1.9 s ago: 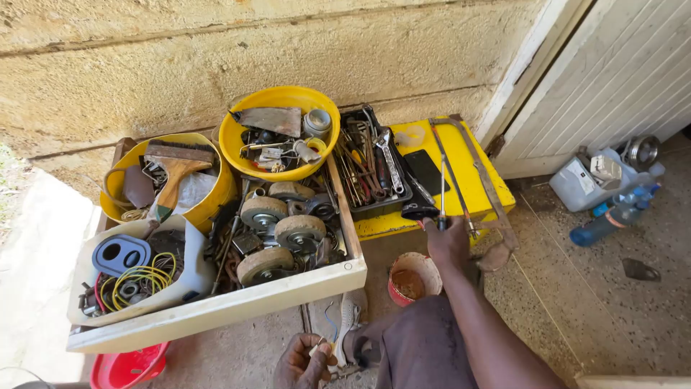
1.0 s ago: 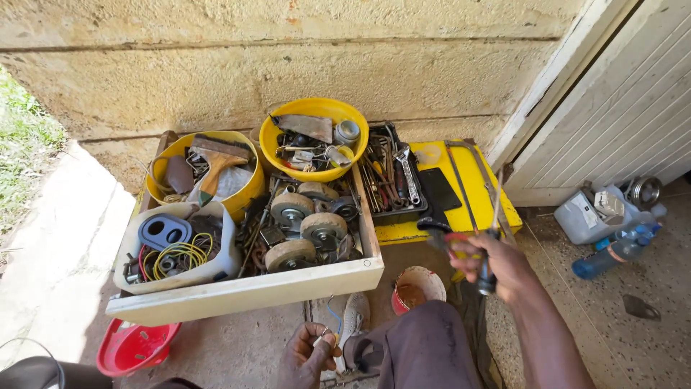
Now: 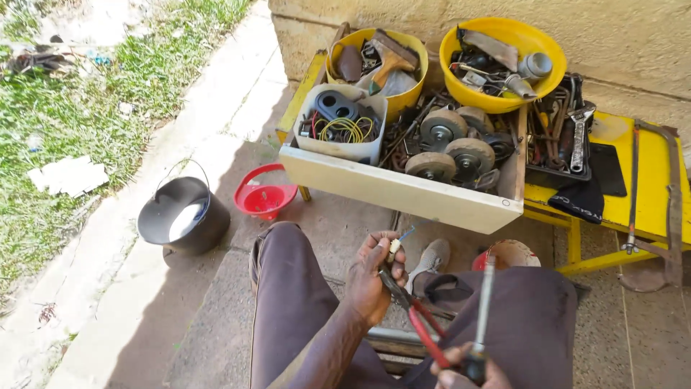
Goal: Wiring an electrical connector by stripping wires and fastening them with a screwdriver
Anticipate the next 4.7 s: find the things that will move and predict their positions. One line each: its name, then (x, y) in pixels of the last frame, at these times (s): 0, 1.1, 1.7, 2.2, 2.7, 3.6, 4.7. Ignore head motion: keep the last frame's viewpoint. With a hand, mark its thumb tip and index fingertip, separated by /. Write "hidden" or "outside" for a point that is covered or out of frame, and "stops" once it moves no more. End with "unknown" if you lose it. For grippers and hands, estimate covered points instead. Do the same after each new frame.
long screwdriver with black and orange handle: (479, 344) (429, 354) (406, 372) (397, 382) (404, 371) (484, 308) (476, 311)
red-handled pliers: (412, 308) (410, 325) (404, 323) (397, 327) (413, 318) (408, 352) (404, 350)
small cream connector with blue wire: (394, 249) (393, 272) (384, 269) (380, 278) (404, 270) (437, 331) (444, 330)
left hand: (386, 239)/(394, 239) (395, 270)/(403, 258) (388, 274)/(389, 248) (383, 283)/(380, 271) (419, 329)/(434, 293) (432, 378)/outside (431, 371)/(403, 361)
right hand: (441, 374)/(453, 358) (392, 381)/(394, 353) (396, 378)/(411, 370) (393, 387)/(407, 374) (395, 371)/(404, 348) (449, 332)/(427, 304) (448, 334)/(447, 325)

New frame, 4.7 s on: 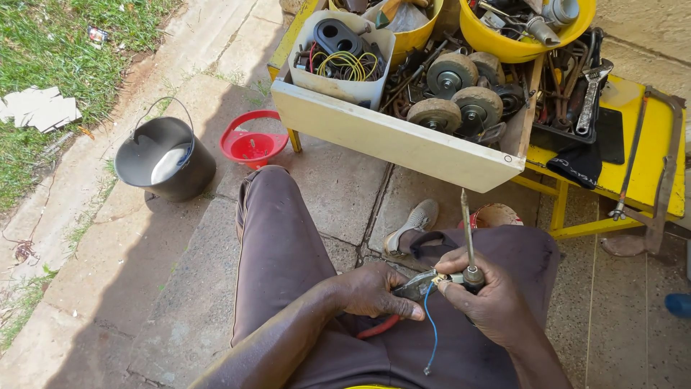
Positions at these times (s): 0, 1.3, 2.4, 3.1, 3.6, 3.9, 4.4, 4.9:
long screwdriver with black and orange handle: (472, 263) (479, 297) (484, 361) (495, 358) (519, 371) (510, 365) (479, 344) (497, 352)
red-handled pliers: (397, 296) (389, 293) (395, 304) (400, 305) (407, 315) (403, 309) (407, 312) (401, 291)
small cream connector with blue wire: (438, 279) (419, 249) (422, 268) (429, 274) (443, 293) (437, 289) (443, 303) (430, 267)
left hand: (422, 316)/(396, 306) (419, 302)/(398, 311) (417, 306)/(395, 323) (421, 308)/(402, 325) (426, 321)/(410, 335) (422, 318)/(395, 321) (426, 325)/(400, 328) (421, 289)/(398, 321)
right hand: (441, 283)/(441, 274) (465, 320)/(460, 291) (508, 388)/(483, 359) (519, 379)/(489, 374) outside/(512, 386) (537, 371)/outside (489, 364)/(507, 379) (506, 365)/(504, 364)

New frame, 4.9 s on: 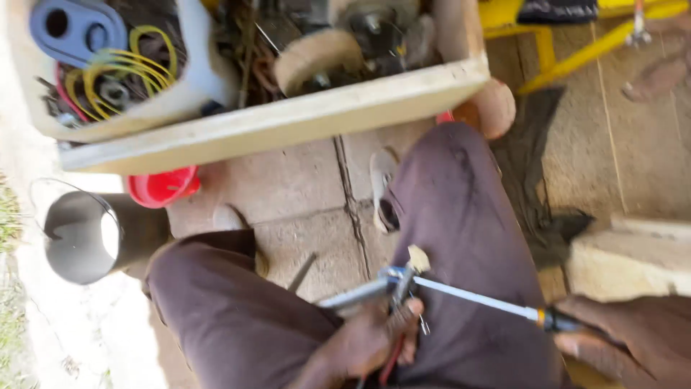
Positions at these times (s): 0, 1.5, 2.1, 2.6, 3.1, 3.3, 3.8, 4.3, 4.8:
long screwdriver with black and orange handle: (534, 314) (556, 271) (455, 258) (454, 252) (456, 252) (457, 254) (542, 354) (575, 346) (591, 335)
red-handled pliers: (396, 313) (398, 334) (410, 341) (409, 340) (413, 339) (412, 337) (398, 335) stops
small cream connector with blue wire: (417, 260) (402, 269) (432, 278) (435, 274) (439, 272) (430, 276) (409, 275) (403, 274) (409, 272)
left hand: (417, 301)/(409, 352) (403, 323)/(435, 341) (423, 336)/(443, 359) (423, 330)/(449, 347) (428, 322)/(439, 352) (435, 325)/(430, 356) (424, 324)/(413, 358) (417, 323)/(411, 351) (424, 321)/(415, 350)
right hand: (551, 335)/(547, 321) (557, 303)/(527, 276) (437, 292)/(416, 267) (441, 287)/(421, 258) (444, 287)/(423, 260) (439, 289)/(426, 252) outside/(525, 342) (607, 375)/(561, 328) (653, 358)/(603, 320)

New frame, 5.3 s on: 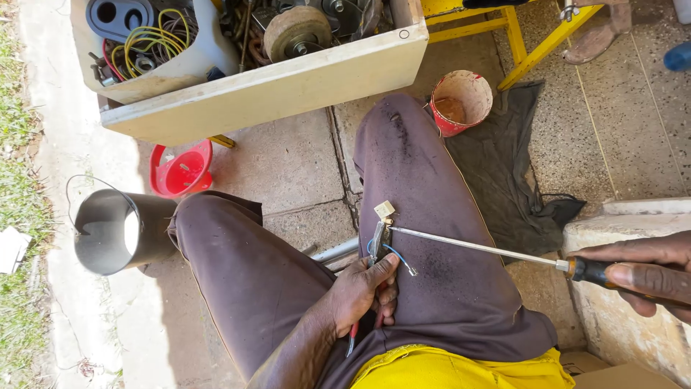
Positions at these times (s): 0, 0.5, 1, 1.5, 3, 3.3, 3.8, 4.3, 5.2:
long screwdriver with black and orange handle: (561, 265) (535, 266) (490, 260) (474, 258) (483, 261) (473, 262) (495, 242) (383, 144) (418, 100)
red-handled pliers: (375, 265) (375, 266) (373, 265) (369, 266) (371, 267) (370, 265) (368, 254) (363, 248) (354, 233)
small cream connector with blue wire: (384, 212) (392, 214) (390, 213) (384, 216) (390, 215) (386, 215) (371, 191) (363, 178) (386, 132)
left hand: (395, 255)/(388, 282) (399, 258)/(386, 286) (398, 258)/(380, 284) (395, 263)/(376, 295) (397, 264)/(381, 294) (397, 264)/(378, 298) (381, 248)/(382, 276) (376, 239)/(401, 259) (356, 232)/(372, 199)
right hand: (619, 271)/(578, 250) (584, 274)/(547, 253) (535, 274)/(494, 265) (499, 285)/(490, 258) (506, 268)/(533, 306) (498, 297)/(492, 250) (524, 280)/(497, 261) (375, 188)/(374, 171) (392, 134)/(397, 125)

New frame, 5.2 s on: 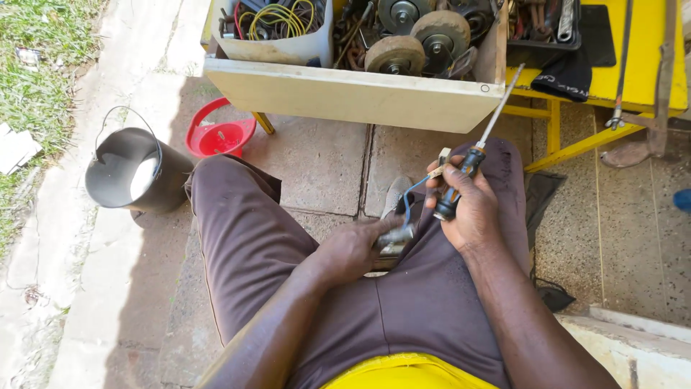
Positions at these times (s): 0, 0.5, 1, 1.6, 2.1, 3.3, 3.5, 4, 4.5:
long screwdriver with black and orange handle: (478, 147) (489, 128) (485, 131) (505, 136) (497, 136) (412, 136) (419, 133) (412, 139) (412, 139)
red-handled pliers: (383, 240) (360, 188) (345, 200) (387, 55) (416, 17) (435, 78) stops
small cream connector with blue wire: (441, 164) (448, 144) (438, 146) (457, 150) (453, 152) (372, 164) (376, 168) (381, 172) (382, 173)
left hand: (383, 240)/(406, 217) (367, 194)/(366, 186) (351, 206)/(355, 185) (419, 35)/(395, 39) outside (363, 181)/(369, 172) (369, 185)/(373, 169) (368, 186)/(380, 186) (377, 186)/(376, 184)
right hand: (445, 168)/(451, 162) (456, 149)/(463, 141) (443, 150)/(455, 142) (465, 152)/(471, 146) (459, 154)/(464, 148) (378, 168)/(391, 149) (383, 173)/(395, 149) (391, 176)/(390, 156) (395, 177)/(391, 158)

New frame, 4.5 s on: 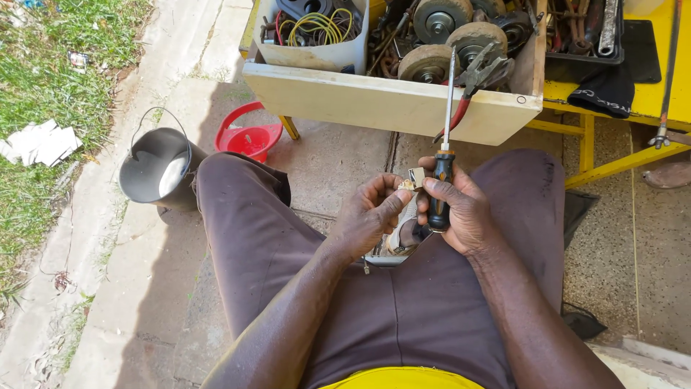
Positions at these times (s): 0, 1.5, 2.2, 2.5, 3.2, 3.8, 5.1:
long screwdriver with black and orange handle: (445, 147) (450, 156) (465, 162) (465, 171) (434, 178) (456, 170) (464, 170)
small cream connector with blue wire: (412, 179) (421, 186) (427, 186) (421, 193) (401, 188) (412, 194) (410, 194)
left hand: (407, 192)/(405, 190) (406, 190)/(406, 178) (395, 178)/(379, 172) (416, 194)/(410, 180) (398, 185)/(406, 170) (408, 193)/(417, 186) (410, 193)/(413, 173)
right hand: (425, 184)/(421, 165) (419, 196)/(427, 179) (419, 196)/(437, 186) (414, 197)/(436, 193) (409, 206)/(412, 199) (423, 194)/(425, 188) (433, 197)/(432, 189)

